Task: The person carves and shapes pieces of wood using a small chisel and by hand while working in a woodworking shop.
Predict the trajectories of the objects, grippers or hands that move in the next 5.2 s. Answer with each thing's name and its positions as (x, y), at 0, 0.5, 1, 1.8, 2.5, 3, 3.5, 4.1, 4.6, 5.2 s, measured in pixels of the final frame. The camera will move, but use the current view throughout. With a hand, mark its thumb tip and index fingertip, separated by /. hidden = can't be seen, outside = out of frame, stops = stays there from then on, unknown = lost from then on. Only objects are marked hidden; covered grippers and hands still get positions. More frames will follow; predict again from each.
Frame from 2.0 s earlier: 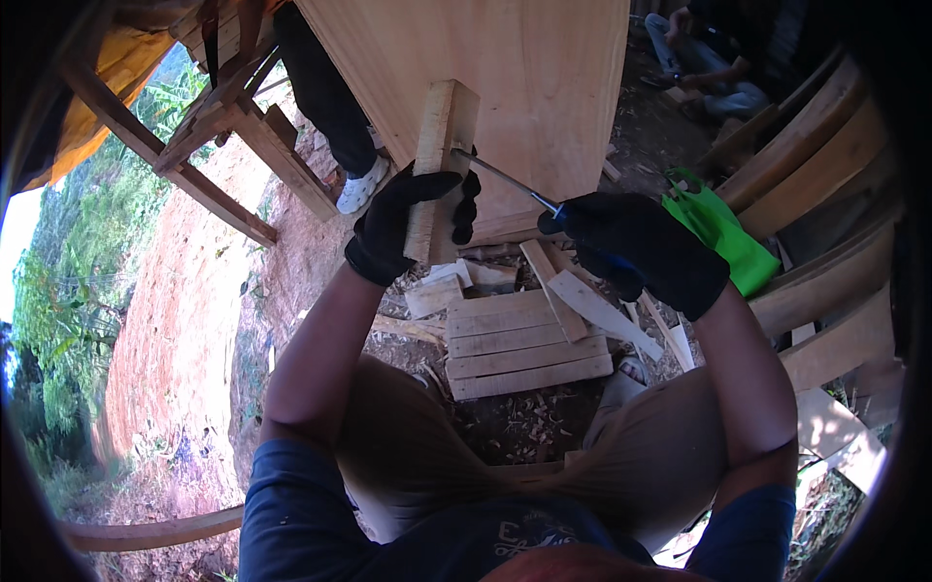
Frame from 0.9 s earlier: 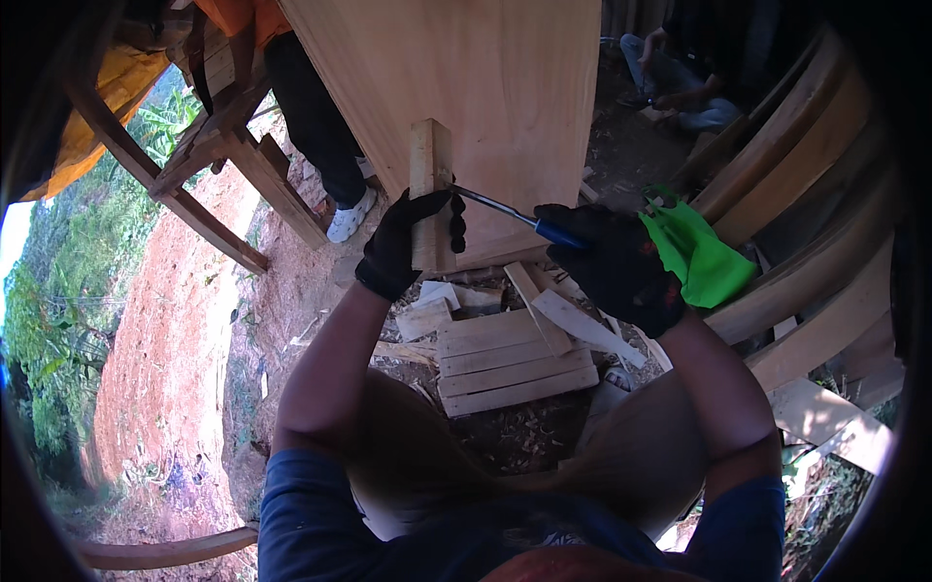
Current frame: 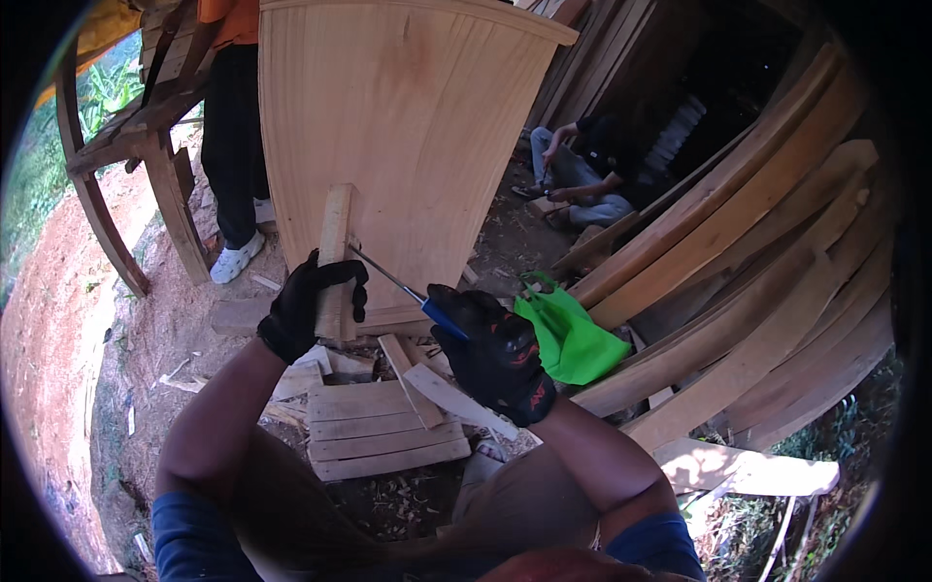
small rectangular wood block: (338, 260) (335, 254) (331, 254) (335, 249) (316, 241) (325, 244) (328, 260) (327, 244) (322, 245) (321, 257)
blue-handled chisel: (421, 301) (409, 306) (401, 304) (378, 324) (400, 295) (397, 296) (399, 309) (371, 328) (405, 296) (382, 314)
left hand: (351, 267)/(357, 263) (345, 262)/(353, 261) (351, 274)/(363, 273) (353, 257)/(362, 260) (331, 253)/(343, 242) (342, 261)/(350, 258) (354, 272)/(362, 272) (353, 258)/(362, 258) (342, 261)/(351, 260) (340, 256)/(353, 262)
right hand: (442, 334)/(435, 292) (418, 337)/(413, 294) (418, 332)/(409, 297) (359, 347)/(366, 366) (415, 314)/(408, 323) (420, 313)/(401, 316) (420, 332)/(401, 330) (350, 365)/(350, 369) (424, 317)/(406, 303) (387, 321)/(380, 336)

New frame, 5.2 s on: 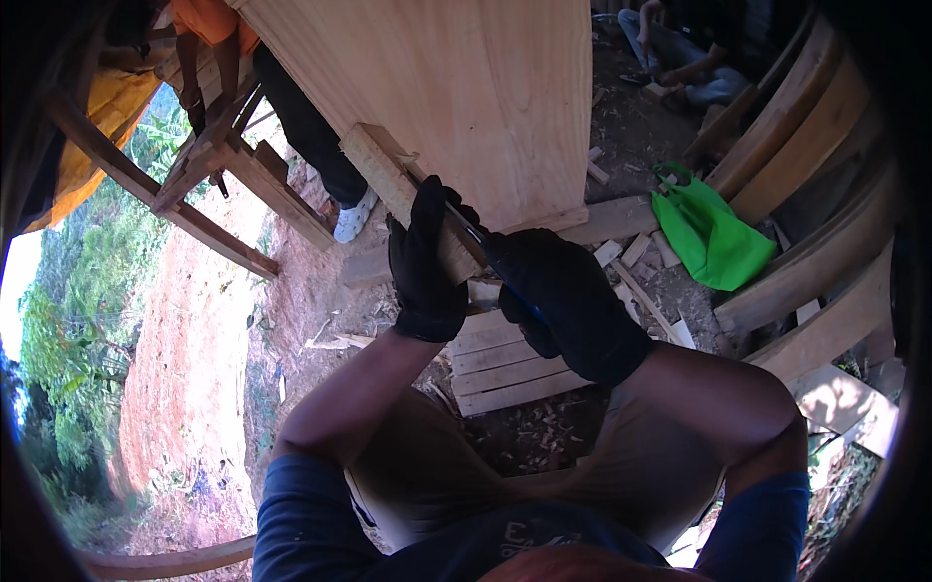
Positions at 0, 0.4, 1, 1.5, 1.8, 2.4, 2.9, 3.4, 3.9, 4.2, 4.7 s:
small rectangular wood block: (408, 199) (426, 181) (472, 214) (507, 258) (508, 266) (518, 260) (517, 274) (507, 285) (522, 281) (512, 282) (509, 269)
blue-handled chisel: (488, 244) (503, 215) (570, 179) (544, 227) (546, 234) (556, 197) (557, 235) (565, 238) (573, 247) (574, 248) (622, 193)
left hand: (426, 193)/(447, 194) (433, 179)/(452, 183) (463, 217)/(505, 208) (517, 280)/(536, 261) (515, 299)/(531, 269) (528, 300)/(542, 263) (524, 318)/(540, 270) (510, 324)/(526, 283) (520, 315)/(536, 275) (514, 321)/(521, 290) (500, 312)/(518, 289)
right hand: (492, 253)/(493, 269) (508, 241)/(518, 224) (534, 229)/(566, 199) (526, 241)/(552, 211) (534, 241)/(546, 219) (529, 238)/(556, 195) (534, 245)/(556, 216) (541, 257)/(549, 224) (551, 244)/(562, 217) (559, 250)/(555, 229) (580, 221)/(577, 200)

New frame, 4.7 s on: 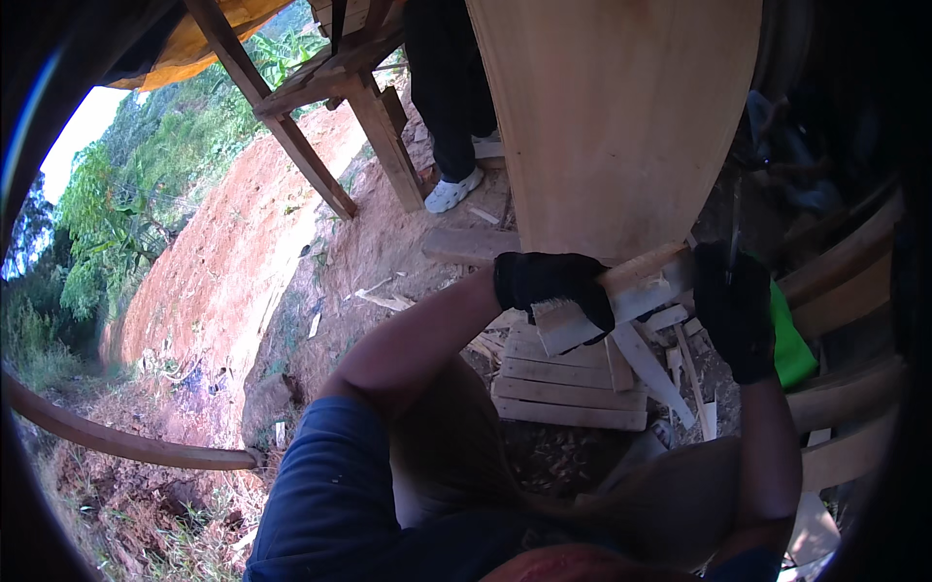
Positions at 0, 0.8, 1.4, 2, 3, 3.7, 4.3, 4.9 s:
small rectangular wood block: (617, 295) (610, 320) (608, 288) (595, 227) (584, 212) (560, 194) (549, 177) (545, 176)
blue-handled chisel: (730, 266) (699, 294) (742, 281) (702, 271) (643, 263) (618, 256) (621, 239) (622, 247)
left hand: (601, 330)/(614, 315) (598, 364)/(611, 334) (582, 321)/(616, 306) (604, 260)/(611, 238) (610, 212)/(604, 219) (576, 189)/(581, 190) (576, 178)/(571, 186) (564, 174)/(573, 169)
right hand: (689, 276)/(693, 257) (693, 315)/(672, 282) (765, 235)/(755, 229) (699, 263)/(693, 241) (653, 289)/(643, 238) (625, 311)/(629, 254) (640, 281)/(634, 265) (639, 294)/(640, 282)

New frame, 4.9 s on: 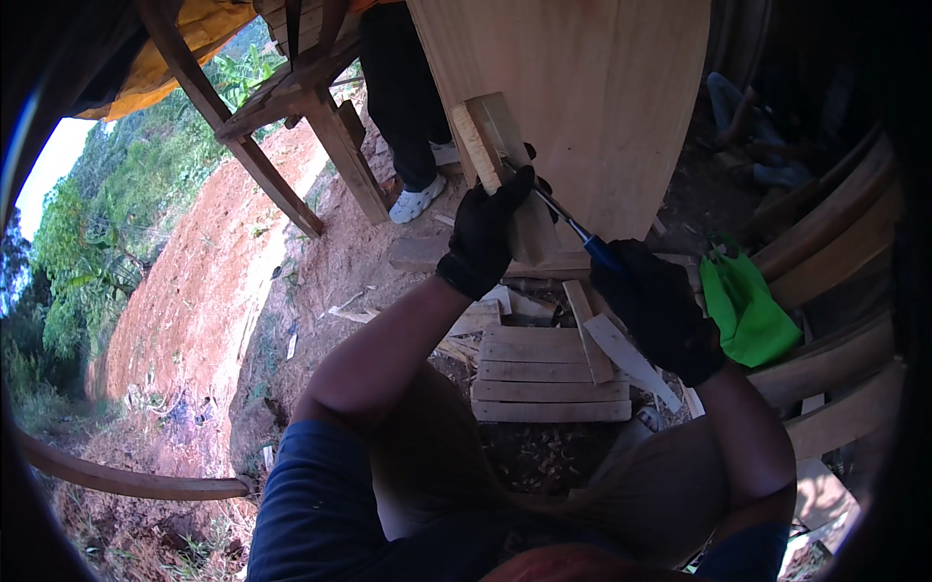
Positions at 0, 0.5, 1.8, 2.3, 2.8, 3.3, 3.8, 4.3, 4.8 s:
small rectangular wood block: (502, 173) (506, 174) (500, 174) (509, 179) (523, 189) (505, 180) (526, 194) (525, 195) (518, 188)
blue-handled chisel: (585, 237) (599, 229) (573, 236) (583, 234) (565, 236) (573, 241) (580, 238) (580, 230) (569, 238)
left hand: (521, 170)/(532, 164) (542, 172)/(529, 181) (462, 154)/(505, 155) (494, 150)/(519, 179) (510, 177)/(523, 174) (477, 151)/(516, 161) (519, 203)/(519, 160) (519, 204)/(517, 167) (506, 173)/(525, 171)
right hand: (606, 283)/(607, 270) (615, 263)/(621, 248) (603, 256)/(584, 273) (585, 266)/(591, 211) (565, 264)/(573, 221) (583, 275)/(584, 223) (591, 269)/(591, 232) (590, 271)/(592, 226) (587, 256)/(565, 244)

